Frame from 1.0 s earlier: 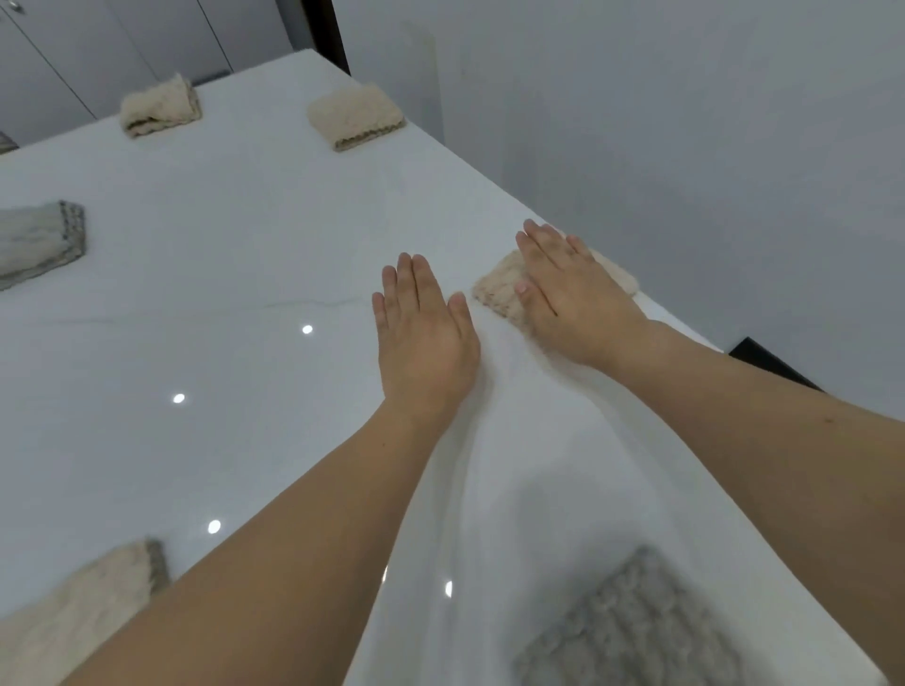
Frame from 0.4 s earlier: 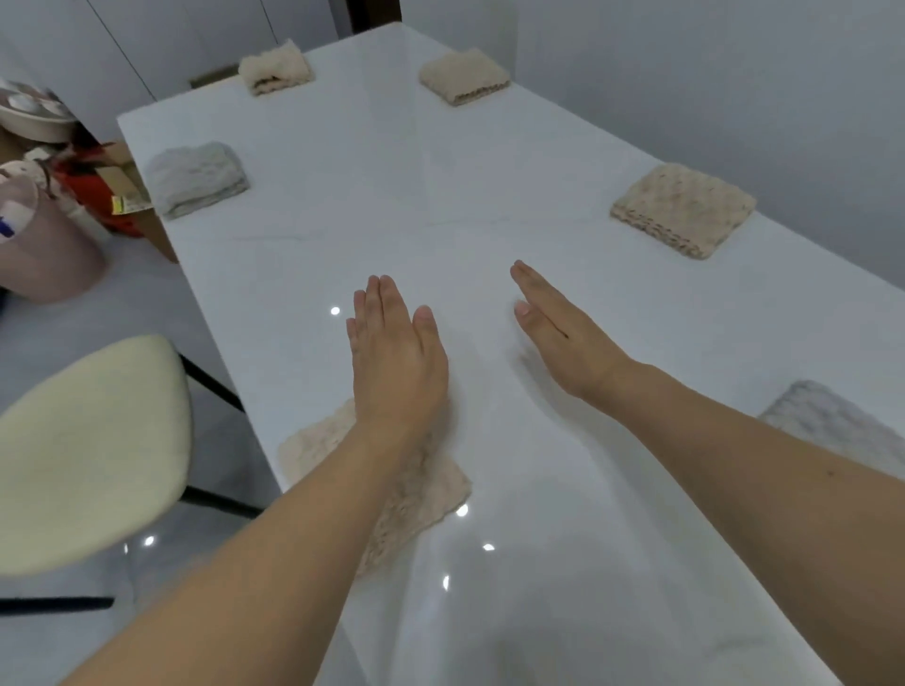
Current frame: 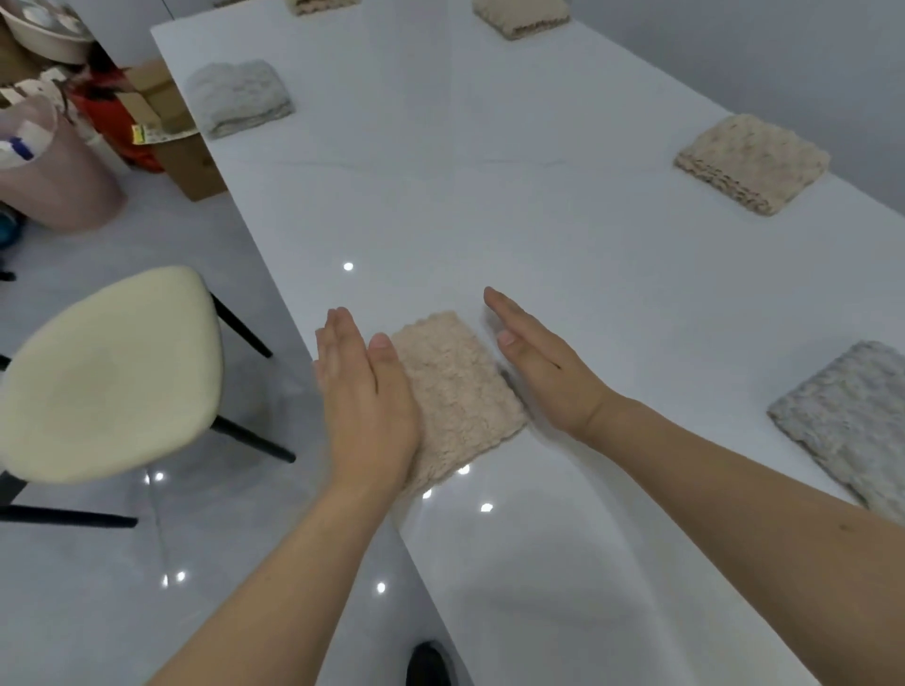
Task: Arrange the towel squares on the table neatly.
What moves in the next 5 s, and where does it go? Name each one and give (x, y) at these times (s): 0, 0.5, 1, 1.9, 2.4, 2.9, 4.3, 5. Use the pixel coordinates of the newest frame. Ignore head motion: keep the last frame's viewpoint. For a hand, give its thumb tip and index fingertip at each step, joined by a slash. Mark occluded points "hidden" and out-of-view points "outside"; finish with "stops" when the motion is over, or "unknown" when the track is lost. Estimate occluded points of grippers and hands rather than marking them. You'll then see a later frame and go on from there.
beige folded towel: (436, 403) (419, 413) (425, 418) (455, 422) (459, 446) (459, 446) hidden hidden
left hand: (371, 339)/(336, 309) (369, 370)/(339, 339) (388, 387)/(363, 356) (420, 359)/(452, 327) (396, 239)/(418, 200) (307, 112)/(321, 96) (208, 95)/(195, 86) (229, 58)/(256, 58)
right hand: (502, 337)/(488, 298) (449, 373)/(442, 327) (450, 377)/(446, 328) (466, 403)/(526, 380) (443, 275)/(493, 244) (374, 137)/(405, 111) (257, 90)/(273, 76) (241, 79)/(286, 81)

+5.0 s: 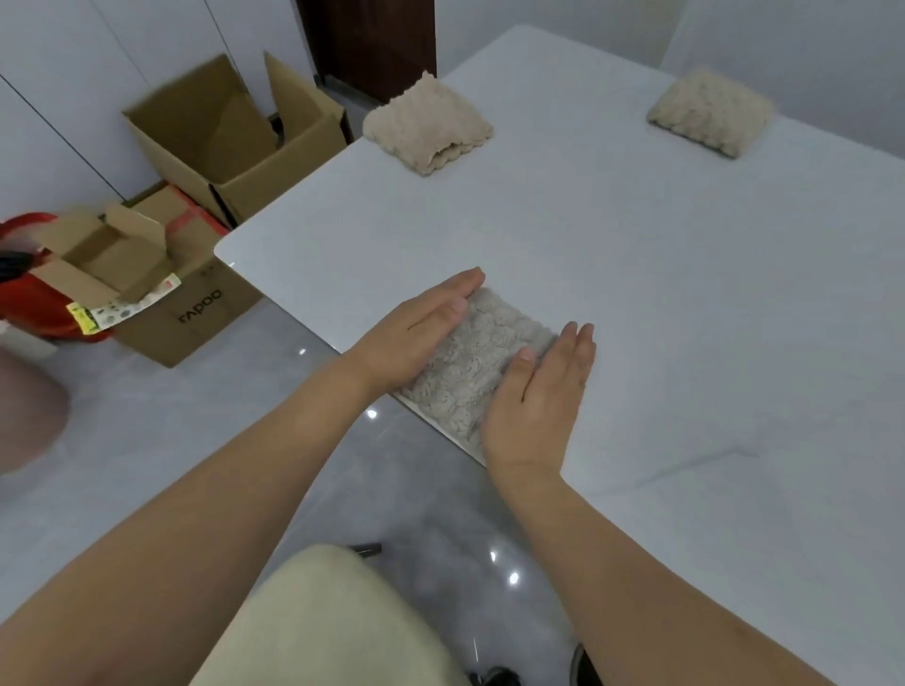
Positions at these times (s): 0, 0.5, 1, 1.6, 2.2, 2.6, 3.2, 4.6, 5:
gray folded towel: (471, 365) (485, 393) (485, 393) hidden hidden hidden hidden hidden hidden
beige folded towel: (711, 112) (711, 112) (711, 112) (711, 112) (703, 127) (693, 141) (706, 129) (719, 153) (719, 153)
left hand: (461, 303)/(477, 280) (473, 298)/(479, 258) (657, 182)/(642, 147) (666, 107)/(665, 82) (707, 52)/(704, 49) (699, 89)/(699, 75) (717, 74)/(667, 75) (471, 48)/(435, 37) (385, 92)/(358, 95)
right hand: (534, 351)/(576, 324) (562, 334)/(604, 307) (743, 223)/(770, 194) (756, 144)/(779, 134) (775, 83)/(784, 81) (743, 107)/(763, 100) (770, 48)/(741, 54) (525, 59)/(509, 55) (444, 75)/(430, 75)

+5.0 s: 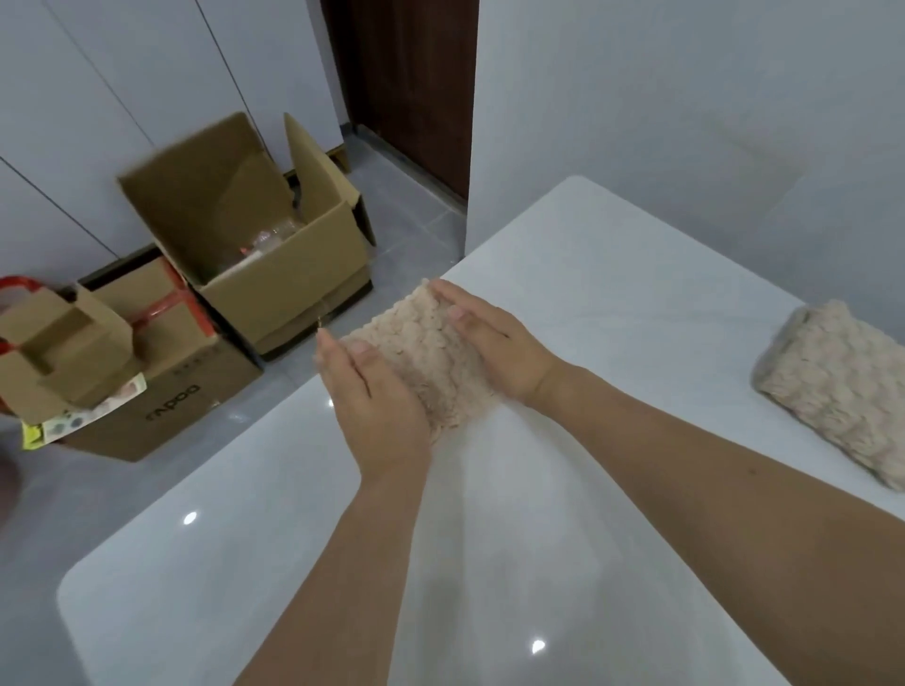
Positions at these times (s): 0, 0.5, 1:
left hand: (353, 348)/(319, 329) (402, 366)/(354, 328) (403, 378)/(359, 341)
right hand: (448, 312)/(433, 291) (443, 342)/(433, 295) (444, 346)/(436, 302)

